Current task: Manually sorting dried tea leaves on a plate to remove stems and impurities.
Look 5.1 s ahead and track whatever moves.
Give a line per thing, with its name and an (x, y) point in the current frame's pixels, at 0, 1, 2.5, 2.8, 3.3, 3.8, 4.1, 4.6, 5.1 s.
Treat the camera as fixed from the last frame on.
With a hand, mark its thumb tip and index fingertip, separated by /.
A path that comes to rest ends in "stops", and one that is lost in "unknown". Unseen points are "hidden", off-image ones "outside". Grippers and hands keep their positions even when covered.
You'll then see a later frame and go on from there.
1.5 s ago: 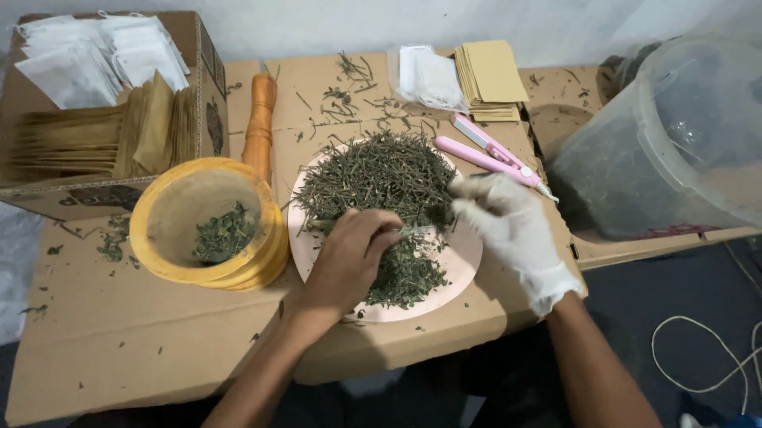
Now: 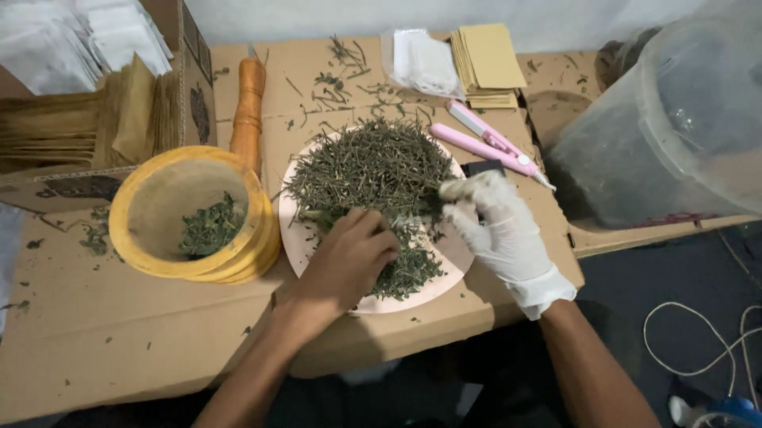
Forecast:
left hand: (390, 256)/(391, 254) (401, 259)/(404, 262) (400, 240)/(409, 228) (391, 236)/(404, 225) (400, 233)/(399, 207) (388, 248)/(388, 244) (387, 257)/(381, 250) (388, 255)/(383, 251) (406, 236)/(411, 225)
right hand: (438, 213)/(439, 194) (403, 278)/(413, 268) (472, 182)/(468, 178) (456, 175)/(464, 150) (417, 232)/(408, 226) (430, 217)/(436, 216) (406, 264)/(399, 250) (419, 251)/(412, 240) (421, 239)/(426, 216)

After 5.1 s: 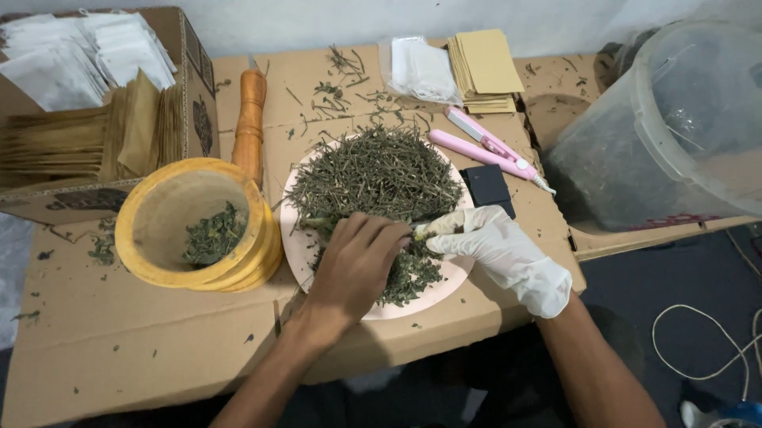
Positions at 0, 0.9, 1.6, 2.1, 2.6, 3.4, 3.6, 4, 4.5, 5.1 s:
pinch of dried green tea leaves: (419, 234) (420, 241) (412, 241) (434, 228) (416, 202) hidden hidden hidden hidden hidden
left hand: (404, 243)/(410, 232) (417, 250)/(418, 240) (400, 234)/(397, 231) (351, 175)/(357, 167) (391, 228)/(392, 220) (380, 238)/(375, 237) (383, 259)/(378, 259) (386, 274)/(375, 271) (378, 275)/(375, 279) (377, 271)/(380, 273)
right hand: (419, 246)/(425, 223) (419, 252)/(419, 234) (418, 252)/(421, 238) (439, 233)/(441, 223) (419, 204)/(417, 193) (331, 201)/(321, 177) (414, 266)/(413, 249) (406, 264)/(404, 250) (413, 255)/(412, 248) (421, 262)/(423, 261)

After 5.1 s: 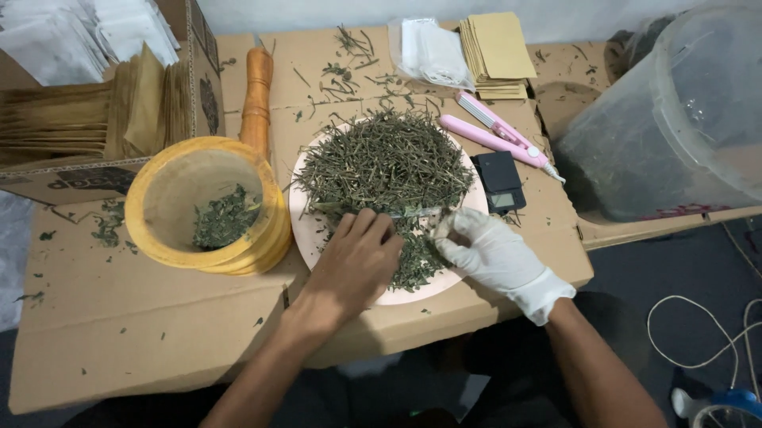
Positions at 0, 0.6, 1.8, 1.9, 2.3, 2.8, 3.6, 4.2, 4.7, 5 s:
thin dried tea stem: (442, 221) (430, 230) (459, 201) hidden hidden hidden hidden hidden hidden hidden
left hand: (390, 254)/(392, 256) (423, 245)/(418, 242) (403, 256)/(397, 252) (404, 259)/(400, 254) (402, 265)/(390, 263) (387, 259)/(391, 257) (413, 245)/(396, 247) (394, 238)/(380, 241) (389, 249)/(382, 258) (379, 247)/(385, 246)
right hand: (434, 245)/(435, 245) (428, 246)/(430, 249) (461, 206)/(457, 200) (434, 239)/(431, 237) (414, 254)/(420, 250) (418, 248)/(422, 244) (419, 254)/(417, 249) (456, 171)/(457, 159) (417, 247)/(410, 237) (418, 245)/(413, 241)

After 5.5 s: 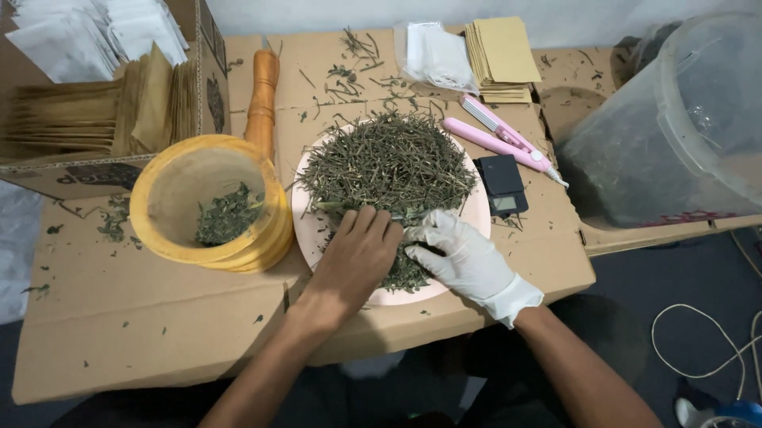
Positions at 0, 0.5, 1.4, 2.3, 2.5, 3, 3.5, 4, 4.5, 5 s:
left hand: (374, 246)/(387, 243) (377, 250)/(398, 239) (421, 240)/(419, 223) (379, 222)/(386, 212) (393, 243)/(384, 242) (384, 245)/(376, 244) (380, 237)/(375, 238) (383, 236)/(391, 226) (394, 235)/(403, 217) (407, 236)/(409, 213)
right hand: (407, 249)/(412, 243) (417, 245)/(420, 240) (424, 228)/(420, 221) (469, 174)/(479, 156) (420, 231)/(423, 229) (411, 237)/(410, 227) (412, 233)/(415, 232) (421, 227)/(421, 226) (423, 236)/(415, 222) (419, 232)/(415, 219)

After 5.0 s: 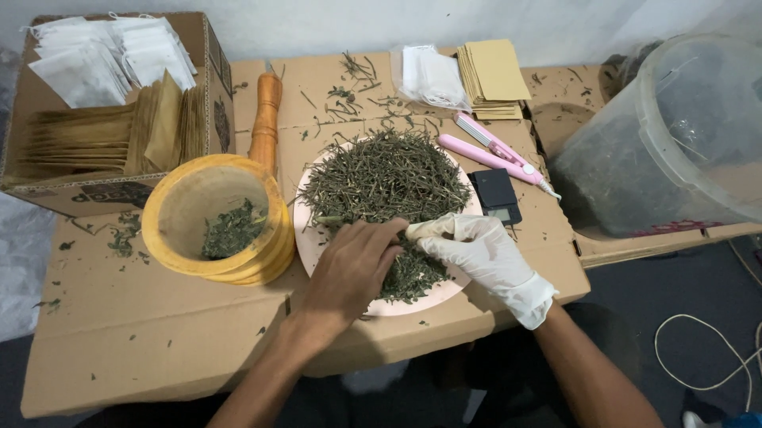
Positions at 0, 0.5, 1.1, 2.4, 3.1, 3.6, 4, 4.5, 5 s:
left hand: (403, 249)/(405, 227) (388, 252)/(390, 248) (383, 250)/(382, 246) (403, 263)/(400, 263) (387, 260)/(393, 252) (376, 258)/(383, 264) (376, 264)/(388, 266) (372, 262)/(386, 262) (375, 258)/(397, 254)
right hand: (415, 245)/(411, 232) (464, 198)/(466, 180) (469, 204)/(465, 186) (410, 264)/(414, 259) (451, 216)/(453, 212) (431, 240)/(432, 238) (417, 269)/(411, 259) (423, 260)/(417, 252) (422, 268)/(418, 257)

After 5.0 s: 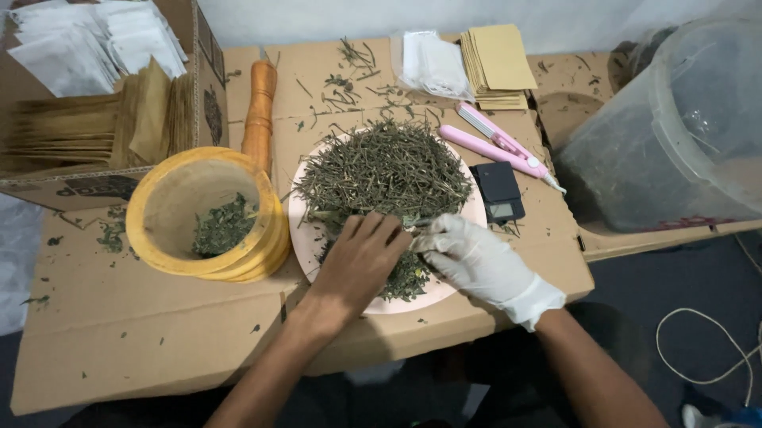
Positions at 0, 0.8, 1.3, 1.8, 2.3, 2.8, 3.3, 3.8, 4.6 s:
left hand: (377, 251)/(399, 247) (391, 247)/(405, 251) (394, 245)/(400, 251) (396, 244)/(417, 224) (394, 244)/(414, 227) (389, 243)/(395, 233) (394, 255)/(391, 255) (383, 259)/(395, 254) (394, 245)/(400, 243)
right hand: (425, 262)/(421, 251) (422, 250)/(422, 250) (420, 255)/(421, 243) (420, 239)/(423, 234) (440, 229)/(438, 229) (474, 182)/(479, 177) (420, 257)/(413, 250) (407, 261)/(410, 263) (441, 233)/(445, 218)

